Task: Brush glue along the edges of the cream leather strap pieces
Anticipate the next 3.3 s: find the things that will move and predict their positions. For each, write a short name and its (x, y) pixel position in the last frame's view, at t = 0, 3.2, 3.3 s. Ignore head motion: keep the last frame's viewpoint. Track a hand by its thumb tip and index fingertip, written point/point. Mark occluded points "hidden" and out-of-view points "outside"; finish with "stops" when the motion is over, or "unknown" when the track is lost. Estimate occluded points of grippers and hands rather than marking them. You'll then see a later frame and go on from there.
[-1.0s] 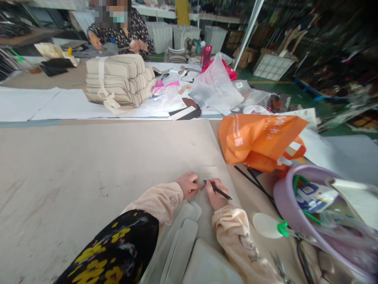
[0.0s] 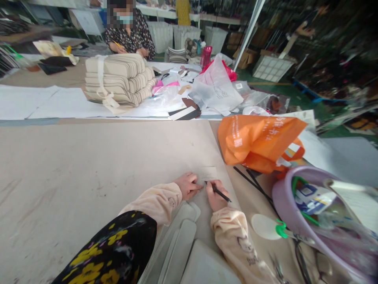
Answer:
black pen: (219, 192) (234, 236) (234, 236)

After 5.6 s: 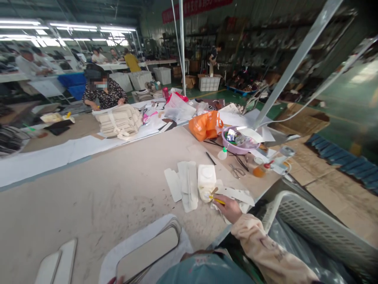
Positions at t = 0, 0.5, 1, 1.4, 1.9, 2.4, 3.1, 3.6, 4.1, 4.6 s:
yellow glue brush: (217, 200) (216, 205) (218, 208) (219, 197) (223, 206) (198, 217) (128, 264) (157, 242) (155, 251) (131, 265)
cream leather strap piece: (148, 254) (148, 254) (150, 253) (151, 251) (154, 249) (150, 245) (153, 250) (151, 252) (154, 248) (155, 247)
right hand: (216, 202)/(212, 197) (215, 207)/(211, 203) (216, 211)/(213, 207) (217, 198)/(217, 195) (220, 212)/(218, 204) (201, 212)/(198, 210) (127, 262)/(130, 261) (155, 242)/(159, 240) (155, 250)/(158, 247) (132, 262)/(134, 262)

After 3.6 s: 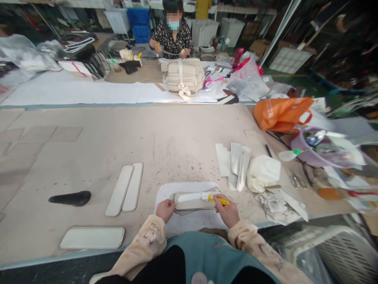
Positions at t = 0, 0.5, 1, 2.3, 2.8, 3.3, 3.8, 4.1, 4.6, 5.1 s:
yellow glue brush: (216, 199) (216, 204) (192, 203) (213, 205) (267, 212) (310, 228) (307, 220) (303, 208) (254, 188) (229, 197)
thin white lining strip: (222, 160) (222, 160) (222, 160) (222, 160) (222, 160) (222, 160) (222, 157) (221, 154) (205, 195) (199, 200)
left hand: (174, 204)/(174, 207) (174, 203)/(175, 207) (174, 203)/(175, 207) (175, 203)/(175, 208) (177, 196)/(174, 199) (234, 176)/(230, 172) unknown
right hand: (216, 198)/(214, 198) (218, 204)/(215, 202) (194, 201)/(192, 202) (214, 204)/(211, 204) (278, 214)/(270, 212) (323, 233)/(315, 230) (321, 222)/(310, 221) (312, 214)/(301, 207) (248, 192)/(251, 189) (222, 199)/(226, 197)

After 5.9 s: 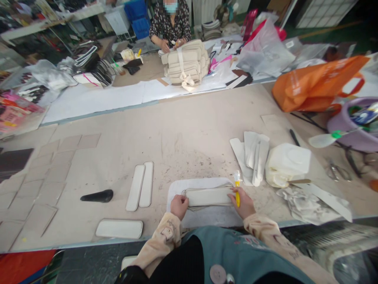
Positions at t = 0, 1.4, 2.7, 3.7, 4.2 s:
yellow glue brush: (237, 191) (242, 189) (239, 187) (237, 203) (249, 207)
cream leather strap piece: (209, 197) (209, 197) (208, 197) (207, 206) (203, 195)
thin white lining strip: (209, 197) (208, 196) (208, 197) (208, 206) (203, 193)
left hand: (185, 199)/(187, 202) (188, 198)/(185, 194) (187, 199)/(184, 190) (191, 209)/(193, 206) (187, 207)/(191, 200)
right hand: (230, 194)/(233, 192) (234, 194)/(236, 190) (235, 193)/(236, 189) (227, 218)/(233, 204) (239, 225)/(243, 208)

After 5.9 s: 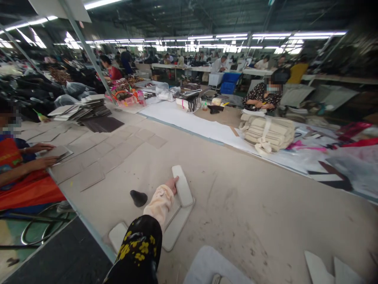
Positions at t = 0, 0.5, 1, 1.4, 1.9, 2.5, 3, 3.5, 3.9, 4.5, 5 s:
cream leather strap piece: (182, 185) (182, 179) (182, 173) stops
thin white lining strip: (182, 185) (182, 179) (182, 173) stops

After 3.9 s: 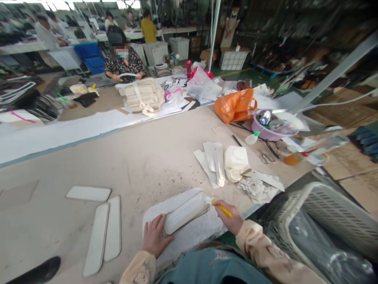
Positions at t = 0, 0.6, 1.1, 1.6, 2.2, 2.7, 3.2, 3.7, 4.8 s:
yellow glue brush: (220, 207) (270, 223) (279, 231) (252, 203) (214, 208) (205, 195) (205, 193) (207, 190) (210, 192)
thin white lining strip: (203, 166) (203, 166) (205, 160) (198, 177) (189, 226) (186, 212) (186, 211) (185, 213) (188, 211)
left hand: (169, 238)/(165, 217) (208, 176)/(210, 176) (208, 171)/(210, 173) (190, 178)/(190, 176) (165, 247)/(167, 246) (166, 225)/(162, 224) (166, 224)/(163, 224) (166, 223)/(162, 224) (166, 225)/(163, 220)
right hand: (217, 208)/(214, 207) (266, 226)/(262, 219) (274, 235)/(270, 227) (246, 211)/(247, 205) (210, 218)/(211, 212) (202, 200)/(203, 198) (202, 199)/(202, 195) (202, 198)/(203, 193) (205, 199)/(206, 194)

